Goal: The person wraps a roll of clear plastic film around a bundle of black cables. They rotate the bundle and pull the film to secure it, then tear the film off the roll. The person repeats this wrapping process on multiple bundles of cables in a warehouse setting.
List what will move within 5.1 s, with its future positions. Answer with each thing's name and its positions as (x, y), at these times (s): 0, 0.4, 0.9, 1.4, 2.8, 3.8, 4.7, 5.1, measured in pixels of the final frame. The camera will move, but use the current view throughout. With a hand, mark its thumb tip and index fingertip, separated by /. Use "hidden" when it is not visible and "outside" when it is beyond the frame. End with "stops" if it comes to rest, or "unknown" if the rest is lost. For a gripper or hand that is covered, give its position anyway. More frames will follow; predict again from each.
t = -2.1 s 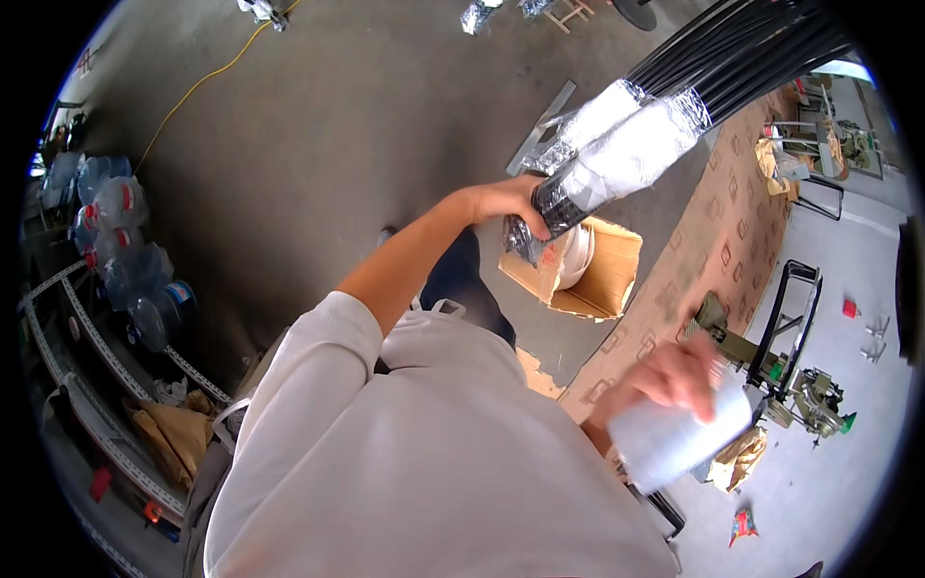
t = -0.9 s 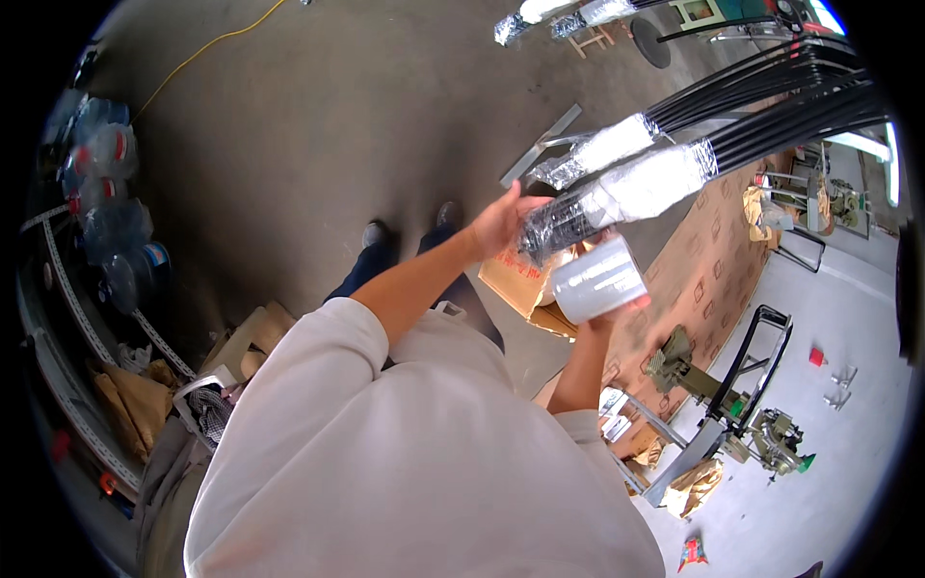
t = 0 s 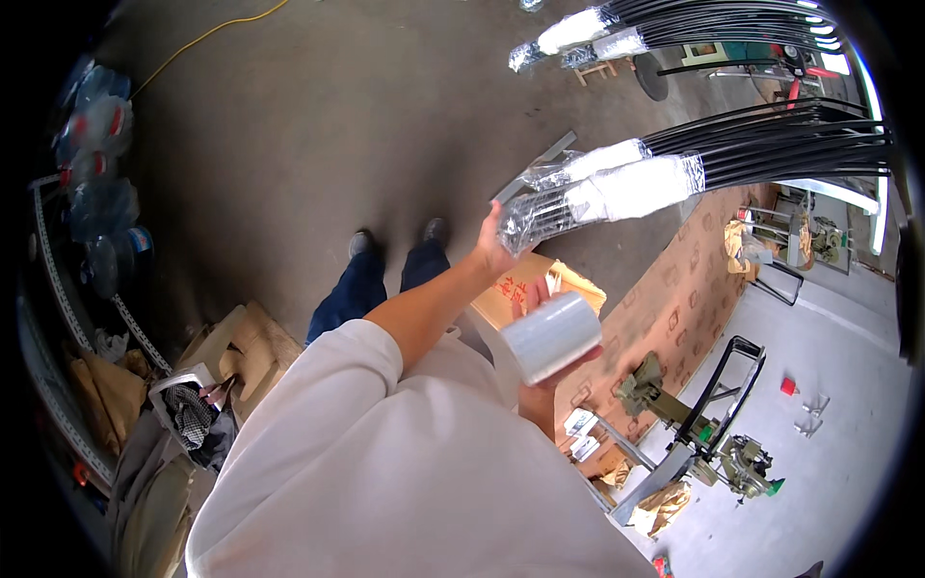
roll of clear plastic film: (551, 337) (532, 345) (526, 341) hidden outside hidden hidden hidden
bundle of bent black tubes: (694, 173) (744, 118) (744, 118) (744, 118) (744, 118) (744, 118) hidden hidden
left hand: (496, 199)/(528, 199) (496, 197)/(525, 198) (647, 150)/(671, 169) unknown
right hand: (605, 353)/(561, 290) (588, 364)/(546, 305) (583, 356)/(540, 300) unknown

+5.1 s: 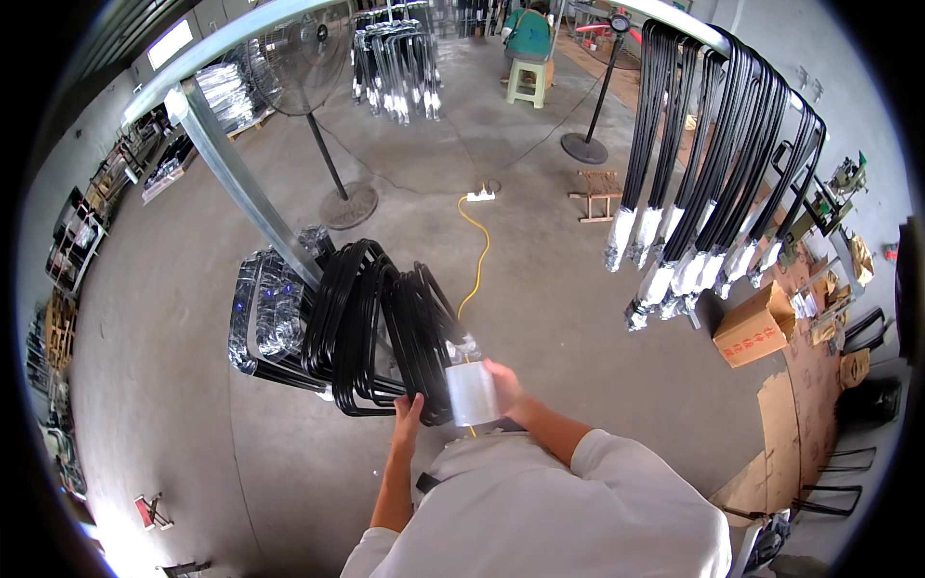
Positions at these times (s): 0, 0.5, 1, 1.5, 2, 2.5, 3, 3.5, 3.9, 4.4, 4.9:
roll of clear plastic film: (471, 393) (529, 359) (525, 337) hidden hidden hidden hidden hidden hidden (527, 358) (529, 376)
bundle of bent black tubes: (421, 347) (469, 331) (475, 327) (478, 322) (480, 311) (492, 311) (498, 310) (504, 301) stops
left hand: (419, 396)/(414, 398) (450, 378)/(453, 382) (464, 366)/(479, 361) (476, 359)/(487, 356) (470, 363)/(479, 360) (469, 359)/(478, 357) (469, 360)/(482, 365) (470, 375)/(479, 378) (458, 374)/(466, 380) (444, 370)/(449, 376) (422, 391)/(431, 394)
right hand: (487, 359)/(456, 372) (552, 329)/(518, 338) (536, 312)/(513, 320) (493, 348)/(482, 350) (496, 329)/(482, 339) (503, 330)/(494, 340) (509, 333)/(494, 347) (516, 333)/(500, 347) (511, 344)/(496, 357) (518, 338)/(498, 342) (549, 345)/(513, 360)

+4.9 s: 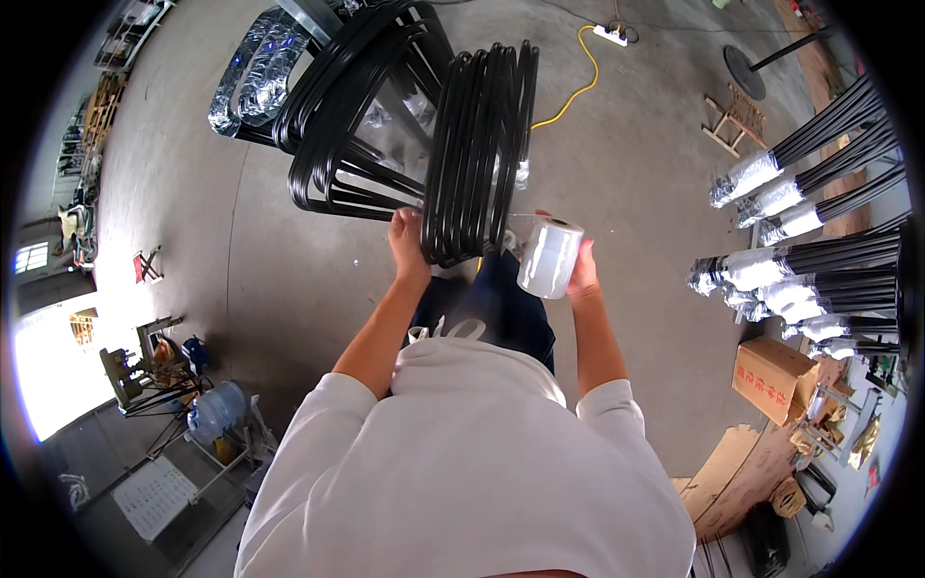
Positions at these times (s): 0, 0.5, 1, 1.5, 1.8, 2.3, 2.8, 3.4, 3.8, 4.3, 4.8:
roll of clear plastic film: (549, 257) (488, 297) (501, 288) (506, 290) (516, 293) (473, 315) (457, 193) (464, 215) (472, 206) (484, 195) (479, 203)
bundle of bent black tubes: (480, 155) (480, 155) (480, 155) (481, 142) (479, 143) (483, 141) (487, 130) (504, 133) (538, 126) (538, 126) (530, 134)
left hand: (406, 207)/(416, 216) (444, 269)/(452, 274) (502, 332)/(476, 269) (511, 338)/(484, 269) (523, 339)/(486, 275) (492, 344)/(430, 307) (466, 223)/(444, 184) (469, 228)/(465, 197) (483, 234)/(483, 198) (491, 229)/(494, 199) (505, 150)/(571, 160)
right hand: (595, 238)/(543, 225) (509, 321)/(505, 258) (522, 316)/(527, 251) (525, 249)/(467, 260) (528, 258)/(471, 263) (529, 248)/(479, 266) (516, 248)/(466, 257) (485, 264)/(461, 260) (527, 173)/(512, 164) (512, 207)/(508, 203) (514, 208)/(516, 203)

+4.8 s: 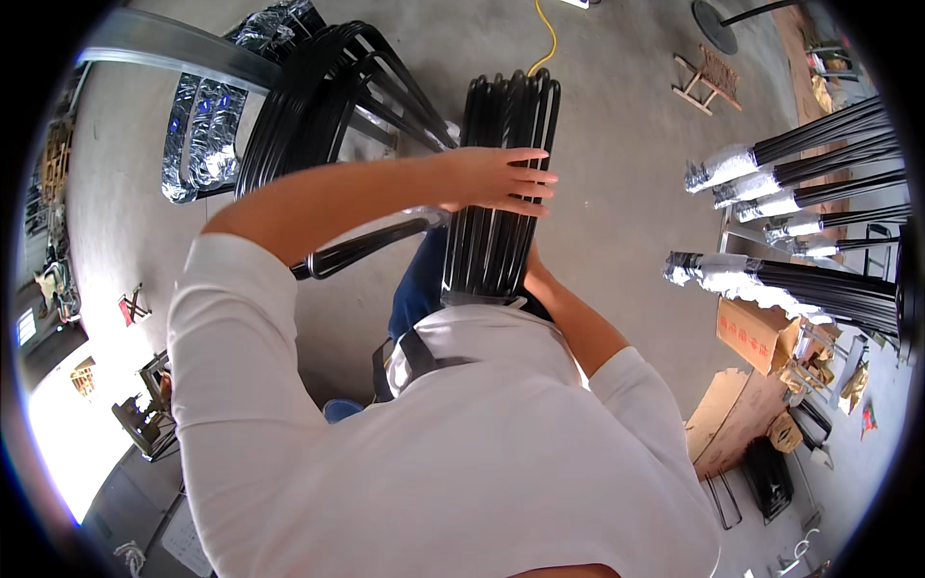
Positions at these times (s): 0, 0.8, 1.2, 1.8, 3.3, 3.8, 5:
roll of clear plastic film: (455, 248) (449, 309) (451, 283) (434, 269) hidden (544, 222) (401, 185)
bundle of bent black tubes: (500, 188) (503, 183) (503, 168) (504, 179) (511, 186) stops
left hand: (474, 197)/(543, 206) (472, 193)/(537, 210) (419, 259)/(433, 250) (425, 283)/(435, 251) (490, 217)/(505, 220) (486, 122)/(536, 148) (369, 162)/(410, 169)
right hand: (488, 236)/(489, 228) (436, 314)/(484, 286) (433, 279)/(478, 269) (469, 149)/(531, 102) (509, 223)/(512, 202) (540, 232)/(549, 224) (380, 203)/(438, 195)

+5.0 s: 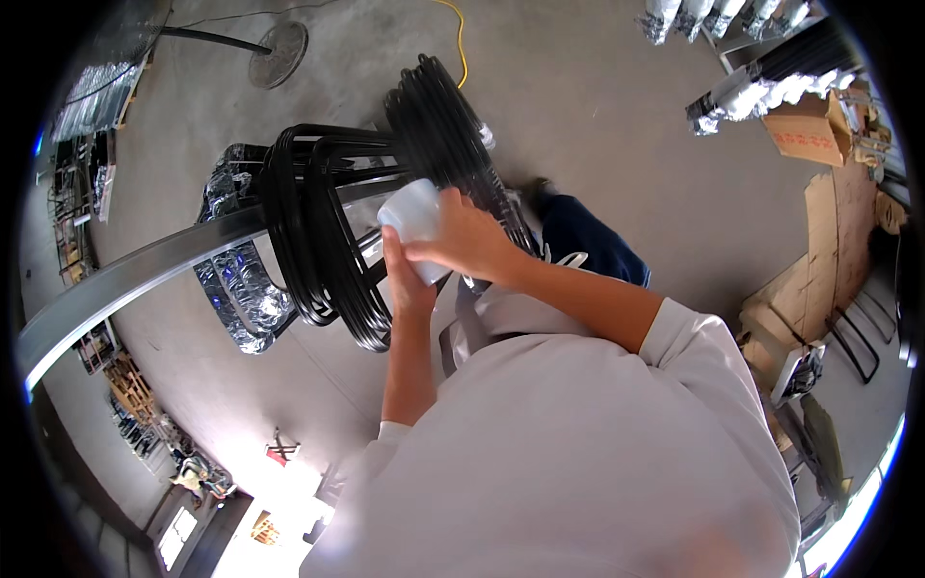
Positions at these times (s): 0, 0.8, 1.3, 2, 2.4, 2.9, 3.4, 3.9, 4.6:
roll of clear plastic film: (415, 224) (445, 205) (529, 154) (552, 123) (566, 112) (621, 90) (429, 113) (517, 64) (609, 29)
bundle of bent black tubes: (455, 152) (472, 174) (450, 166) (512, 149) (512, 149) (516, 153) (519, 167) (512, 172) (519, 157)
left hand: (375, 227)/(414, 205) (437, 185)/(457, 184) (479, 151)/(499, 148) (506, 147)/(518, 144) (452, 119)/(484, 85) (491, 110)/(528, 101) (479, 134)/(515, 105) (468, 141)/(510, 114) (482, 126)/(518, 95)
right hand: (407, 251)/(451, 209) (421, 129)/(419, 70) (440, 134)/(437, 85) (543, 143)/(536, 117) (552, 112)/(557, 93) (634, 79)/(617, 77) (456, 114)/(462, 90) (531, 164)/(531, 158) (600, 66)/outside

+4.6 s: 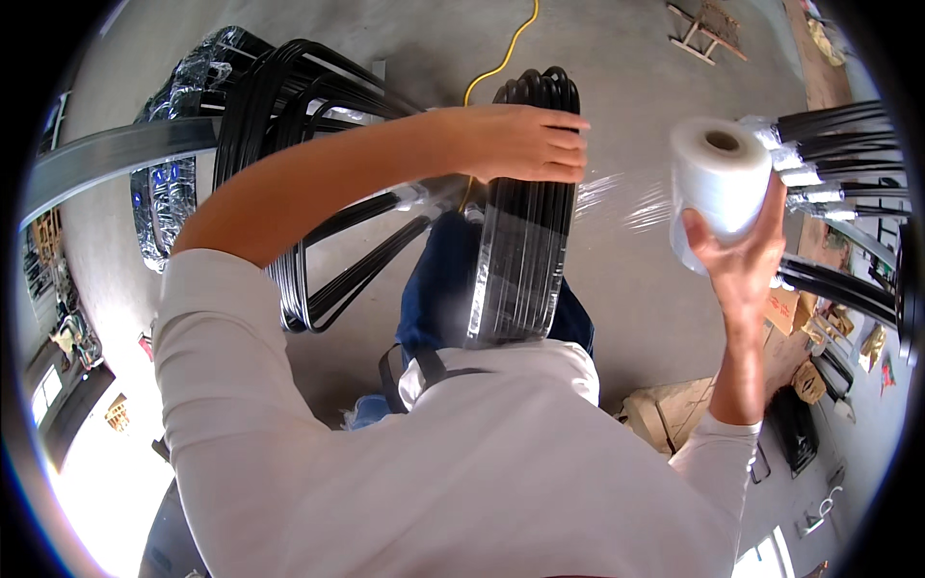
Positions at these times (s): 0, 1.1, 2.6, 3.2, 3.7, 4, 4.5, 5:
roll of clear plastic film: (718, 188) (418, 170) (678, 119) (713, 132) (350, 90) (358, 138) (437, 154) (529, 134)
bundle of bent black tubes: (525, 210) (490, 203) (513, 210) (491, 212) (478, 210) stops
left hand: (513, 165)/(574, 165) (386, 149)/(435, 145) (508, 133)/(562, 141) (490, 139)/(537, 142) (299, 134)/(335, 121) (342, 150)/(371, 150) (426, 149)/(450, 137) (479, 156)/(449, 148)
right hand: (679, 209)/(738, 154) (536, 149)/(530, 146) (716, 87)/(685, 89) (748, 115)/(720, 108) (319, 86)/(370, 63) (357, 150)/(386, 113) (523, 90)/(518, 98) (514, 147)/(504, 153)

